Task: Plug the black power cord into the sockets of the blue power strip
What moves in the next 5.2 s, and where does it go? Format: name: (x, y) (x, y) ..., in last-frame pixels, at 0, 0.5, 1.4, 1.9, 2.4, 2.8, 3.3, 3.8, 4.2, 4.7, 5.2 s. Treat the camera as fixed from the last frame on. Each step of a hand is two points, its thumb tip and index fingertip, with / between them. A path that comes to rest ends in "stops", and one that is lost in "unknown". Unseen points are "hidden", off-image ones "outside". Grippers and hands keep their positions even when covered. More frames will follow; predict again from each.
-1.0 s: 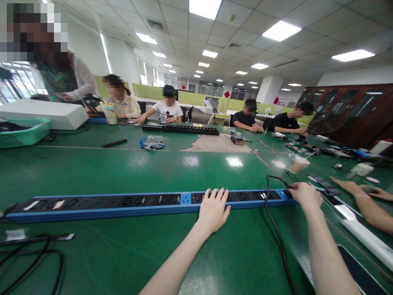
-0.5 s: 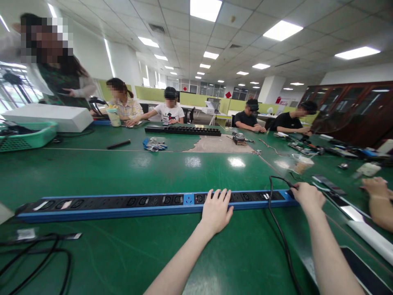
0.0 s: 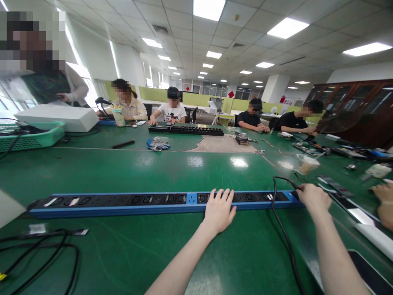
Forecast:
black power cord: (278, 219) (277, 219) (278, 218) (277, 219) (278, 218) (278, 218) (283, 214) (289, 221) (291, 221) (291, 219) (291, 217)

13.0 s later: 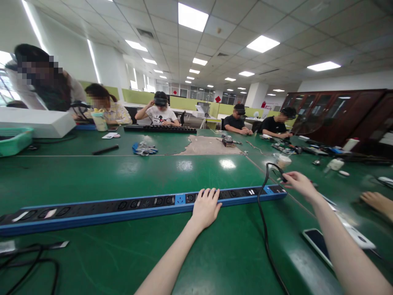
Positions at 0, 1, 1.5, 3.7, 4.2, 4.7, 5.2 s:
black power cord: (262, 213) (206, 231) (131, 263) (110, 252) (109, 245) (94, 247) (91, 247)
left hand: (221, 204)/(221, 190) (218, 208)/(215, 184) (148, 222)/(150, 201) (61, 208)/(73, 202) (57, 210)/(72, 202) stops
right hand: (284, 175)/(285, 176) (223, 189)/(221, 194) (149, 209)/(149, 205) (65, 197)/(70, 200) (68, 200)/(85, 195) (69, 200)/(77, 203) (65, 200)/(78, 200)

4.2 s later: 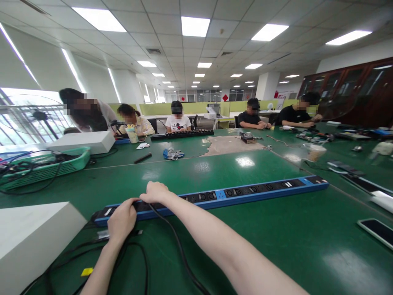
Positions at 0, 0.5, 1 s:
black power cord: (174, 233) (164, 234) (161, 234)

